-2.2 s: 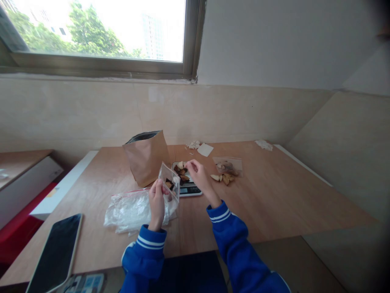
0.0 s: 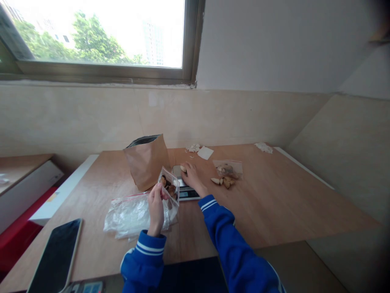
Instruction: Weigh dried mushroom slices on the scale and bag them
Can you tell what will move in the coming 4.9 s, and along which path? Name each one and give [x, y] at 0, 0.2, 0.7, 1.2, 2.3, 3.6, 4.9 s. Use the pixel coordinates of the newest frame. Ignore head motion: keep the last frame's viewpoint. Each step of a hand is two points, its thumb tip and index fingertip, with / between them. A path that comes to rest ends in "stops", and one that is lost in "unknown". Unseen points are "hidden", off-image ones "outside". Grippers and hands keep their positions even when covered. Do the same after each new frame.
clear zip bag: [169, 186] [170, 187] [171, 186] [168, 188] [186, 194] [187, 198] [188, 198]
pale mushroom slice: [183, 168] [183, 169] [172, 174] [166, 181] hidden hidden hidden
left hand: [160, 184]/[162, 197] [161, 183]/[162, 196] [162, 184]/[164, 196] [160, 184]/[161, 196] [171, 184]/[176, 183] [171, 188]/[172, 189] [171, 188]/[171, 191]
right hand: [184, 171]/[180, 166] [184, 172]/[180, 168] [175, 165]/[174, 162] [168, 212]/[173, 179] [199, 184]/[188, 179] [202, 187]/[199, 186] [207, 188]/[205, 189]

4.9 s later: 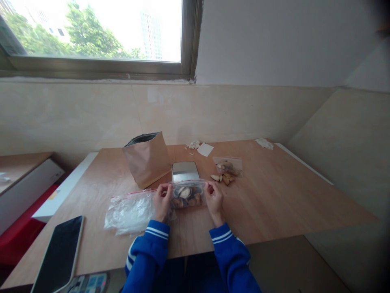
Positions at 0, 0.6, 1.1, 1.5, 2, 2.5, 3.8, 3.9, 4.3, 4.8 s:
left hand: [171, 186]/[171, 188] [176, 189]/[175, 187] [176, 188]/[176, 187] [176, 188]/[176, 187] [175, 188]/[176, 188] [177, 188]/[178, 187] stops
right hand: [207, 185]/[204, 186] [204, 185]/[202, 183] [205, 186]/[204, 186] [202, 186]/[201, 185] [203, 186]/[202, 185] [202, 185]/[200, 184] [200, 186]/[199, 186] [199, 186]/[198, 185] stops

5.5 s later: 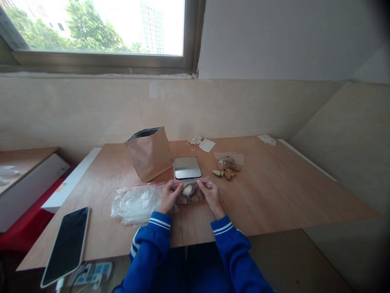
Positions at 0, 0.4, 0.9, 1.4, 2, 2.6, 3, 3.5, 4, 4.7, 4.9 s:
clear zip bag: [190, 192] [189, 193] [189, 193] [188, 191] [185, 193] [185, 193] [186, 193] [186, 192] [186, 190] [233, 157] [229, 157]
left hand: [183, 184]/[182, 185] [184, 186]/[184, 185] [184, 186]/[184, 186] [183, 186]/[184, 184] [183, 186]/[185, 185] [184, 186]/[185, 186] [184, 186]/[184, 185] [181, 184]/[183, 184] [171, 180]/[178, 183] stops
right hand: [198, 181]/[198, 182] [195, 184]/[194, 184] [195, 184]/[194, 185] [195, 181]/[194, 178] [188, 182]/[187, 187] [190, 183]/[190, 188] [189, 185]/[190, 188] [193, 184]/[193, 187] [201, 181]/[201, 184] [247, 143]/[249, 147] [236, 155]/[247, 151]

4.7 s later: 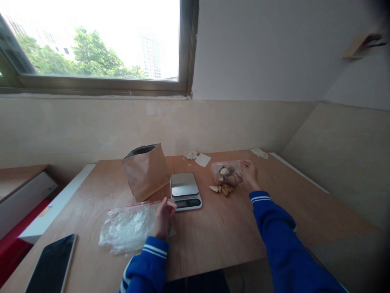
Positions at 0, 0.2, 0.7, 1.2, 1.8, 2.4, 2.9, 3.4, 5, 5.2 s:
brown paper pouch: [147, 172] [147, 172] [147, 172] [147, 172] [147, 172] [147, 172] [147, 172] [147, 172] [160, 191] [159, 193]
few pale mushroom slices: [215, 189] [215, 189] [215, 189] [214, 188] [187, 179] [182, 181] stops
several tan mushroom slices: [227, 190] [227, 190] [227, 190] [227, 190] [227, 190] [214, 190] [192, 187] stops
left hand: [167, 199]/[174, 209] [168, 199]/[175, 209] [169, 199]/[176, 210] [168, 199]/[176, 210] [170, 198]/[178, 209] [170, 199]/[177, 210] [170, 199]/[177, 210] [161, 197]/[166, 213] [157, 206]/[153, 196] [157, 208]/[158, 196]
right hand: [241, 159]/[243, 162] [231, 170]/[242, 166] [221, 179]/[225, 172] [211, 190]/[214, 187] [186, 182]/[188, 178] [212, 191]/[212, 186] [200, 184]/[199, 181] [215, 192]/[211, 191] [171, 211]/[164, 215] [167, 213]/[160, 214]

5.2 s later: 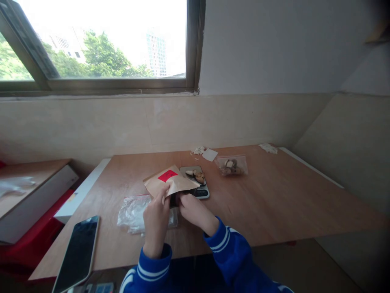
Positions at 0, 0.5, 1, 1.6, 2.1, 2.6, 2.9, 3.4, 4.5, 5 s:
brown paper pouch: [170, 182] [170, 183] [170, 181] [169, 179] [169, 176] [167, 176] [167, 177] [167, 177] [162, 177] [163, 179]
dark mushroom slices: hidden hidden hidden hidden [200, 179] [190, 177] stops
left hand: [168, 195]/[169, 185] [168, 196]/[169, 184] [167, 192]/[169, 183] [164, 186]/[166, 179] [157, 177]/[158, 173] [155, 178]/[156, 173] [154, 178]/[155, 174] [154, 179]/[155, 175] [157, 188]/[158, 185] [159, 191]/[161, 186]

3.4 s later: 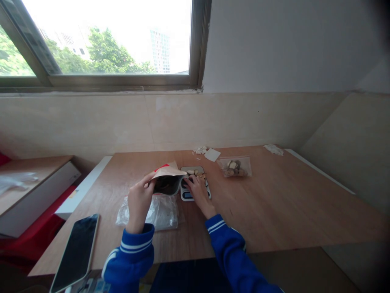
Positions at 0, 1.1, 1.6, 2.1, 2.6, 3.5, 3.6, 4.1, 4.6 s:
brown paper pouch: [168, 177] [163, 177] [164, 179] [163, 179] [162, 177] stops
left hand: [154, 179]/[155, 175] [157, 189]/[159, 186] [160, 191]/[161, 186] [158, 189]/[158, 185] [157, 187]/[157, 183] [158, 186]/[157, 183] [158, 187]/[158, 184] [155, 190]/[154, 187] [152, 191]/[152, 188]
right hand: [187, 185]/[183, 179] [157, 186]/[154, 182] [159, 187]/[157, 185] [162, 191]/[155, 185] [176, 194]/[164, 187] [200, 165]/[196, 167] [193, 177]/[188, 183] [164, 199]/[161, 190] [154, 197]/[151, 188]

